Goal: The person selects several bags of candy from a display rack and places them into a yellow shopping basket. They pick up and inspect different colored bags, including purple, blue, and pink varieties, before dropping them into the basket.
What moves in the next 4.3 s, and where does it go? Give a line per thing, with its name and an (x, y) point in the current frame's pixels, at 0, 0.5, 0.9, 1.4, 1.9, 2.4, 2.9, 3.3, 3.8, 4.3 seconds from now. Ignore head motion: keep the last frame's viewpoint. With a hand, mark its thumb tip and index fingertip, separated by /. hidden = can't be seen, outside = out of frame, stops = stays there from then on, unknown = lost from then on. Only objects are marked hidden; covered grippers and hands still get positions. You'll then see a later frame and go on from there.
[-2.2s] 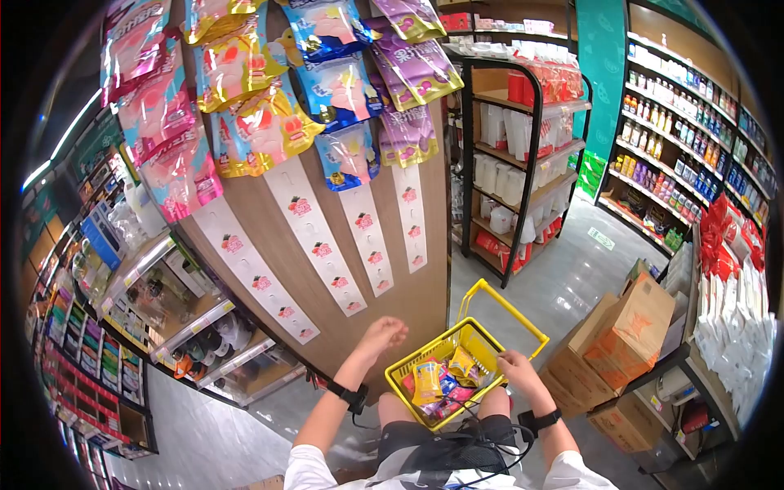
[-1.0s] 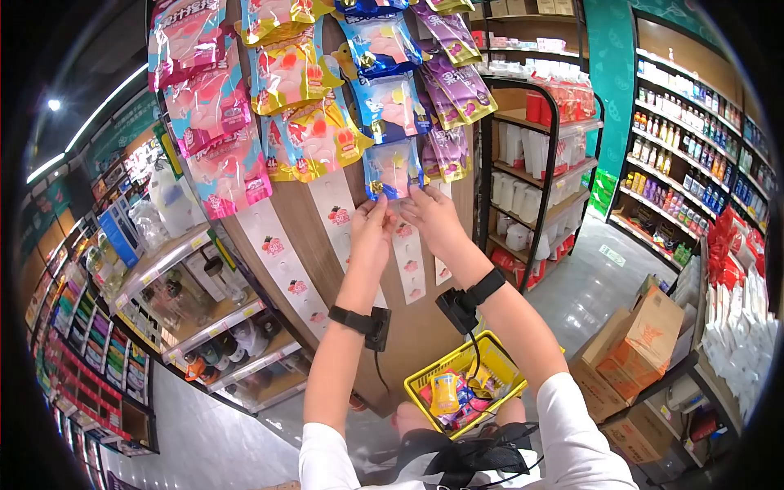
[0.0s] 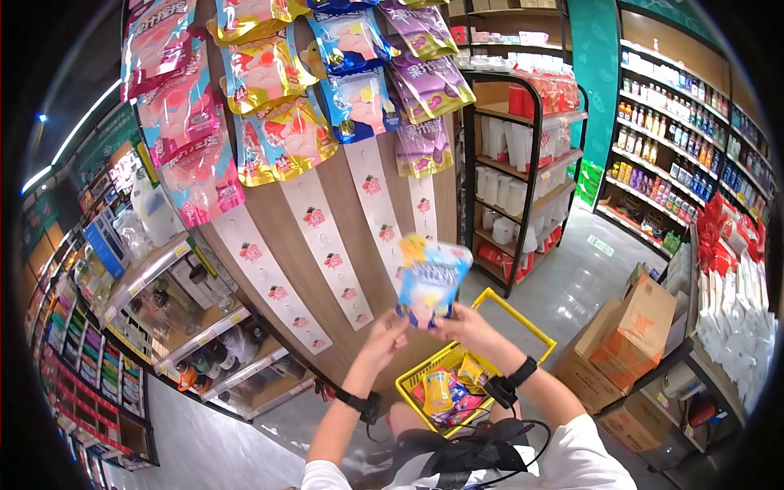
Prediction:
blue candy bag: (430, 282) (464, 379) (459, 394) (451, 376) (466, 383) stops
left hand: (406, 317)/(407, 313) (448, 399)/(446, 402) (436, 404)/(438, 409) (438, 396)/(436, 402) (443, 401)/(443, 404) (430, 405)/(430, 407) (424, 409)/(424, 412) (414, 404)/(415, 406) stops
right hand: (439, 319)/(435, 316) (464, 385)/(463, 388) (460, 395)/(455, 401) (461, 379)/(457, 376) (481, 404)/(483, 401) (474, 401)/(470, 414) (526, 339)/(501, 352) (587, 322)/(581, 313) (606, 351)/(607, 346) (572, 373)/(576, 370)

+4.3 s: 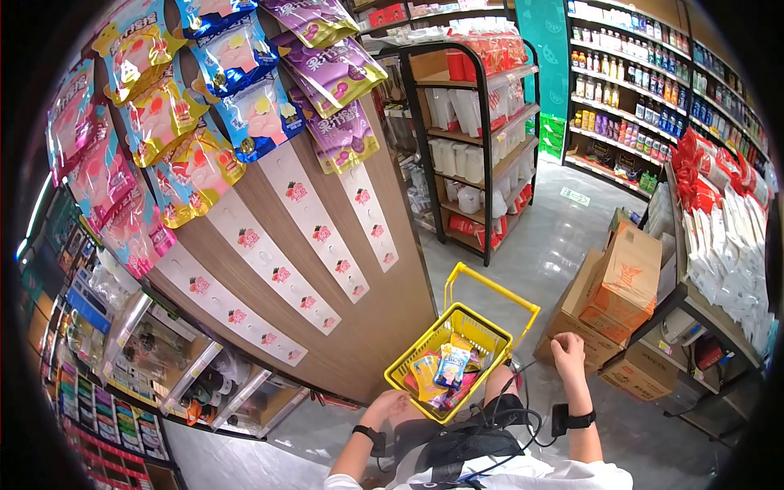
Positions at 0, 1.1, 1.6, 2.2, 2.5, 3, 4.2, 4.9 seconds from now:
purple grape candy bag: (343, 140) (343, 140) (348, 133) (349, 132) (348, 130) (344, 139) (444, 336) (469, 340)
left hand: (405, 392)/(406, 395) (346, 184)/(329, 165) (340, 175)/(335, 154) (346, 179)/(346, 159) (340, 179)/(343, 164) (346, 197)/(347, 181) (419, 362)/(425, 360) (412, 371)/(415, 372)
right hand: (555, 344)/(559, 339) (381, 154)/(389, 150) (379, 128)/(368, 131) (378, 141)/(376, 130) (378, 138)/(376, 128) (381, 158)/(379, 147) (452, 351)/(451, 350) (474, 358)/(480, 359)

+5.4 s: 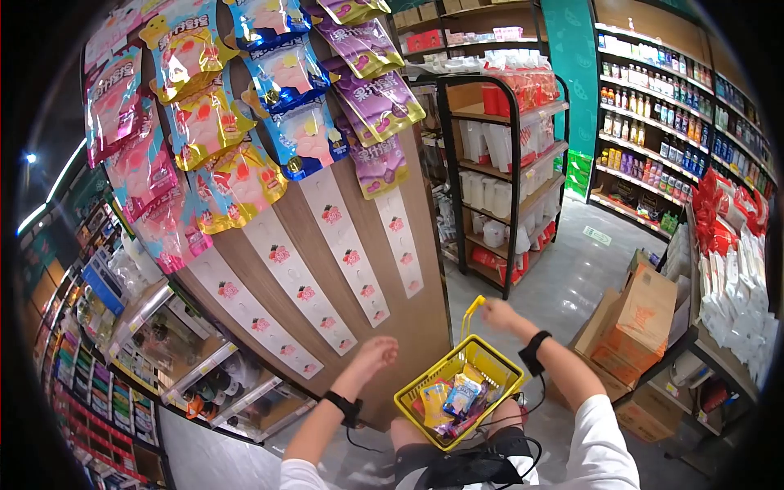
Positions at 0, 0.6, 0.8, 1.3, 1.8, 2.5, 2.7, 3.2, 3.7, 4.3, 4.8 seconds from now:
purple grape candy bag: (380, 168) (380, 168) (380, 168) (380, 168) (376, 160) (420, 295) (425, 329) (475, 370) (628, 321) (461, 390) (458, 396)
left hand: (390, 344)/(395, 342) (380, 226)/(364, 207) (381, 206)/(362, 191) (362, 198)/(364, 195) (349, 188)/(352, 183) (396, 328)/(397, 328) (410, 357)/(411, 357) (455, 411)/(458, 408) (439, 412)/(443, 411) (466, 410)/(461, 398) (460, 418)/(456, 414)
right hand: (483, 312)/(482, 311) (414, 192)/(415, 178) (406, 188)/(404, 173) (408, 185)/(410, 180) (398, 167)/(396, 165) (437, 325)/(438, 326) (443, 344)/(440, 345) (490, 393)/(485, 382) (640, 353)/(643, 330) (478, 418)/(480, 406) (466, 425)/(467, 418)

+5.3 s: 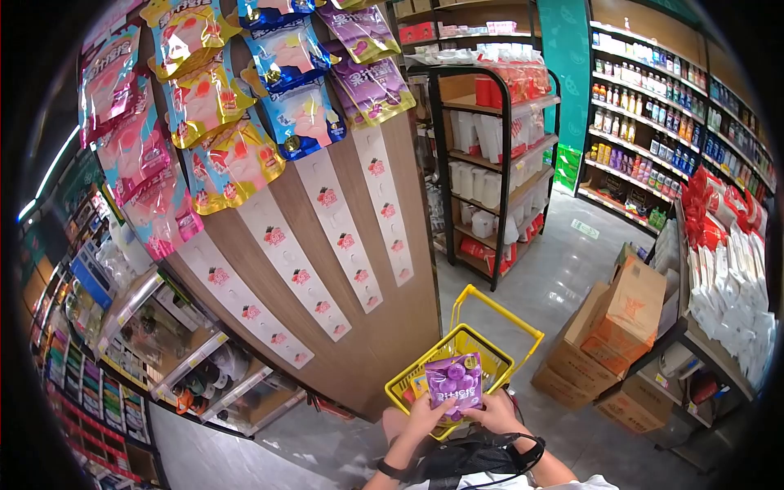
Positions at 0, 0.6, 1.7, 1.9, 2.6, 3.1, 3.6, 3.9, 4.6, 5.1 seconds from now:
purple grape candy bag: (454, 385) (453, 391) (458, 401) (457, 406) (463, 404) (459, 400) (460, 398) (455, 396) (453, 398) (446, 392)
left hand: (451, 400)/(448, 396) (451, 406)/(447, 398) (458, 411)/(450, 405) (456, 409)/(451, 402) (449, 409)/(447, 401) (444, 406)/(436, 408) (454, 414)/(448, 410) (448, 411)/(442, 409) stops

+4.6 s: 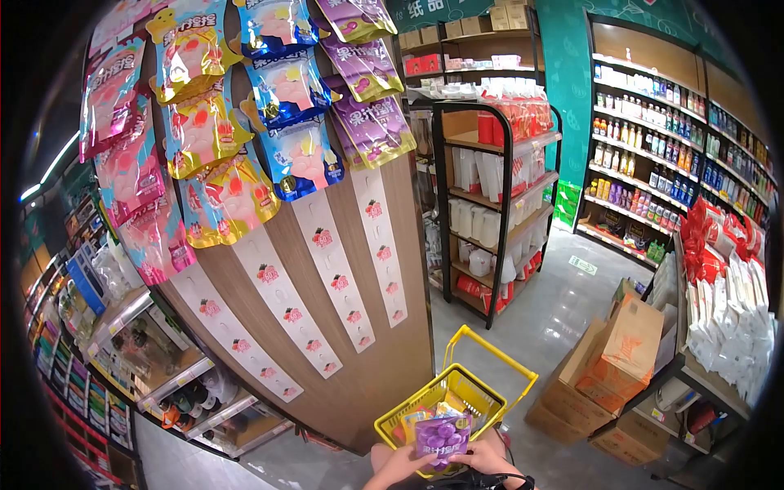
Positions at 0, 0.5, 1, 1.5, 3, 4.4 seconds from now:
purple grape candy bag: (442, 440) (436, 435) (436, 435) (432, 434) (414, 453) (415, 437)
left hand: (433, 457)/(432, 449) (435, 459)/(432, 453) (434, 463)/(433, 455) (429, 465)/(429, 457) (416, 448)/(418, 453) (407, 474)/(391, 462)
right hand: (451, 458)/(449, 452) (452, 457)/(450, 452) (455, 456)/(453, 453) (450, 458)/(447, 452) (455, 453)/(455, 451) (496, 462)/(493, 456)

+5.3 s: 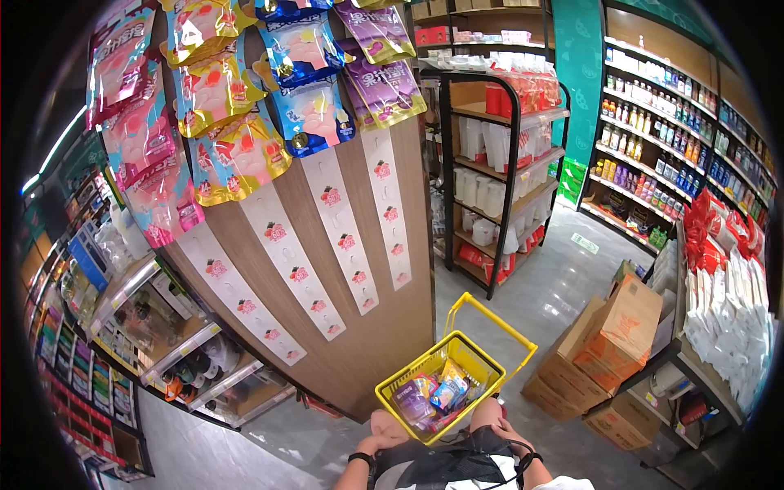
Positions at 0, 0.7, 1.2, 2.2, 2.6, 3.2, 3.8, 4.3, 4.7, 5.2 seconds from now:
yellow peach candy bag: (245, 154) (245, 154) (245, 154) (245, 154) (245, 154) (245, 154) (229, 151) (245, 158) (228, 153) (253, 180)
left hand: (401, 446)/(389, 436) (399, 448)/(389, 440) (403, 444)/(394, 438) (280, 265)/(280, 253) (252, 215)/(245, 194) (247, 223)/(238, 194) (212, 200)/(204, 184) (212, 209)/(220, 204) (184, 186)/(193, 178) (221, 243)/(230, 241)
right hand: (492, 425)/(498, 419) (493, 426)/(501, 420) (493, 425)/(500, 421) (458, 231)/(452, 213) (278, 215)/(266, 175) (279, 202)/(265, 176) (262, 176)/(256, 152) (277, 211)/(281, 194) (318, 298)/(307, 275) (418, 356)/(411, 356)

